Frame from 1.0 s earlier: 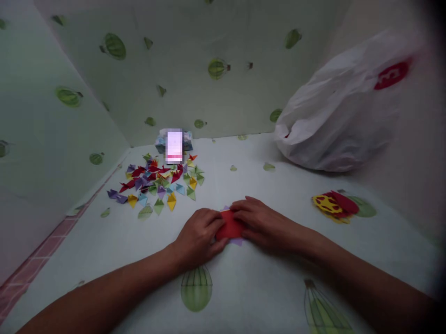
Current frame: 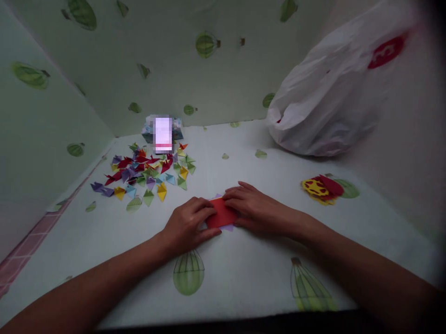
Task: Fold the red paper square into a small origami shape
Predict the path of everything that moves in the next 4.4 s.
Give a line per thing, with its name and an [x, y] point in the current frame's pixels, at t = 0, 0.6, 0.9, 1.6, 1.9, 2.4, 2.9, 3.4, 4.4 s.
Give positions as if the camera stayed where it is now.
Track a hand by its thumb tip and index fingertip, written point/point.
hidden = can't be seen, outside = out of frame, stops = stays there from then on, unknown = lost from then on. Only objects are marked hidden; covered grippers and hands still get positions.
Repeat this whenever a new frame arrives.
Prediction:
left hand: [219, 228]/[218, 213] [211, 214]/[216, 214] [206, 204]/[205, 209] [210, 211]/[206, 206] [202, 208]/[204, 208] [214, 223]/[216, 203] [205, 206]/[205, 208] [208, 209]/[207, 212] [206, 208]/[199, 203]
right hand: [230, 221]/[225, 215] [232, 212]/[230, 218] [229, 202]/[234, 207] [225, 210]/[227, 205] [230, 206]/[226, 207] [229, 204]/[229, 204] [226, 203]/[231, 202] [226, 205]/[233, 210] [228, 206]/[235, 213]

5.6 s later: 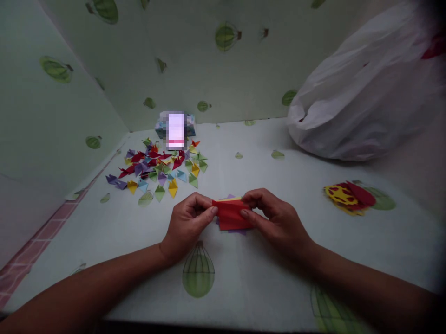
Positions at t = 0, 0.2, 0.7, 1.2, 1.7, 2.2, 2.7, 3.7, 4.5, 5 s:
red paper square: [230, 210] [230, 210] [229, 210] [229, 216] [231, 221] [231, 229] [229, 232] [232, 223] [230, 213] [227, 215]
left hand: [217, 208]/[212, 211] [215, 208]/[211, 211] [217, 208]/[209, 204] [223, 215]/[225, 207] [223, 216]/[220, 226] [229, 223]/[227, 233] [230, 221]/[222, 234] [229, 217]/[220, 230] [223, 208]/[212, 221] [221, 205]/[213, 219]
right hand: [243, 210]/[242, 205] [242, 210]/[238, 205] [242, 211]/[243, 216] [241, 215]/[244, 221] [242, 207]/[244, 219] [237, 221]/[246, 233] [237, 222]/[255, 235] [233, 221]/[235, 229] [241, 206]/[249, 219] [236, 213]/[245, 224]

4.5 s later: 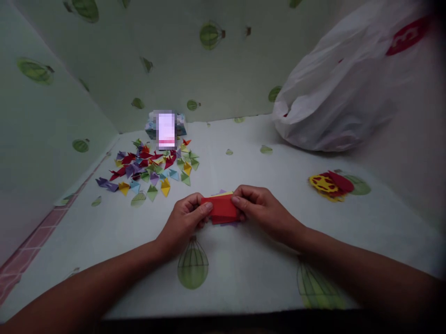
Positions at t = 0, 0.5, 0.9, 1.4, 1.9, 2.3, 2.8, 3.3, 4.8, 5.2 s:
red paper square: [220, 206] [218, 208] [215, 207] [216, 212] [216, 216] [219, 223] [223, 231] [222, 231] [221, 228] [220, 226]
left hand: [213, 202]/[204, 215] [212, 199]/[204, 214] [213, 199]/[207, 213] [216, 202]/[215, 213] [217, 201]/[219, 217] [222, 209]/[220, 224] [224, 211]/[222, 223] [222, 212]/[218, 223] [224, 217]/[223, 218] [225, 218]/[224, 220]
right hand: [230, 199]/[238, 211] [226, 206]/[235, 216] [226, 204]/[232, 214] [226, 214]/[230, 216] [227, 216]/[233, 217] [226, 214]/[234, 218] [223, 215]/[234, 221] [225, 214]/[234, 222] [224, 210]/[228, 213] [228, 212]/[236, 219]

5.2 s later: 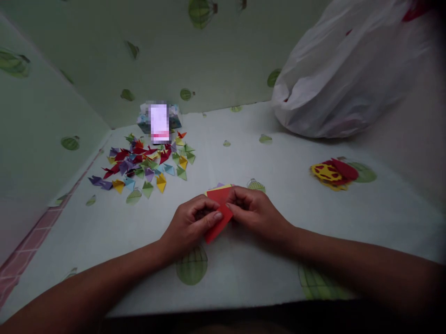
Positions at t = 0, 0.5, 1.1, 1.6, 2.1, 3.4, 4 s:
red paper square: [217, 222] [216, 220] [213, 213] [210, 211] [213, 212] [221, 221] [223, 229]
left hand: [222, 213]/[221, 215] [218, 209]/[217, 218] [214, 201]/[211, 211] [210, 197]/[208, 208] [213, 203]/[213, 193] [217, 210]/[214, 208] [218, 214]/[212, 216]
right hand: [225, 206]/[233, 213] [223, 205]/[232, 215] [223, 193]/[230, 210] [222, 198]/[231, 211] [224, 202]/[231, 213] [224, 204]/[229, 214] [222, 210]/[227, 220]

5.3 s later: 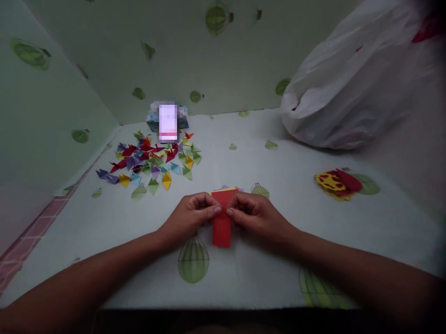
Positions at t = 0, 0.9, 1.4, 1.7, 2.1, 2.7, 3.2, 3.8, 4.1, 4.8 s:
red paper square: [222, 226] [219, 224] [225, 219] [226, 217] [223, 221] [219, 220] [221, 218] [222, 216] [221, 215] [216, 207]
left hand: [224, 209]/[218, 213] [225, 211]/[216, 223] [226, 210]/[219, 224] [225, 210]/[215, 223] [233, 222]/[222, 226] [222, 207]/[216, 221] [224, 211]/[215, 219] [227, 212]/[218, 213] [224, 210]/[217, 209] [217, 202]/[213, 197]
right hand: [228, 211]/[235, 219] [224, 208]/[233, 218] [229, 198]/[241, 213] [230, 198]/[241, 216] [226, 205]/[239, 223] [221, 209]/[229, 218] [224, 208]/[231, 220] [223, 208]/[228, 213] [229, 207]/[231, 205] [230, 200]/[230, 193]

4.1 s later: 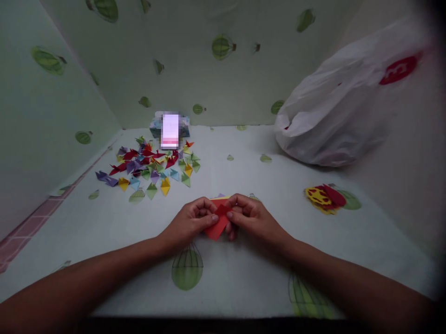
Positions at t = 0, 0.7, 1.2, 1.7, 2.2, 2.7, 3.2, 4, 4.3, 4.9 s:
red paper square: [218, 222] [213, 214] [216, 212] [217, 211] [214, 224] [220, 223] [218, 224] [216, 227] stops
left hand: [221, 217]/[214, 216] [214, 209]/[211, 204] [203, 193]/[211, 207] [214, 207]/[204, 218] [221, 216]/[212, 220] [222, 218]/[216, 220] [221, 218]/[217, 225] [220, 219]/[219, 221] [219, 218]/[217, 214] [216, 219]/[216, 217]
right hand: [225, 214]/[227, 213] [227, 208]/[227, 201] [228, 211]/[229, 219] [225, 210]/[228, 216] [219, 217]/[225, 220] [220, 223]/[228, 229] [223, 219]/[227, 220] [227, 221]/[227, 223] [226, 220]/[225, 219] [226, 218]/[225, 218]

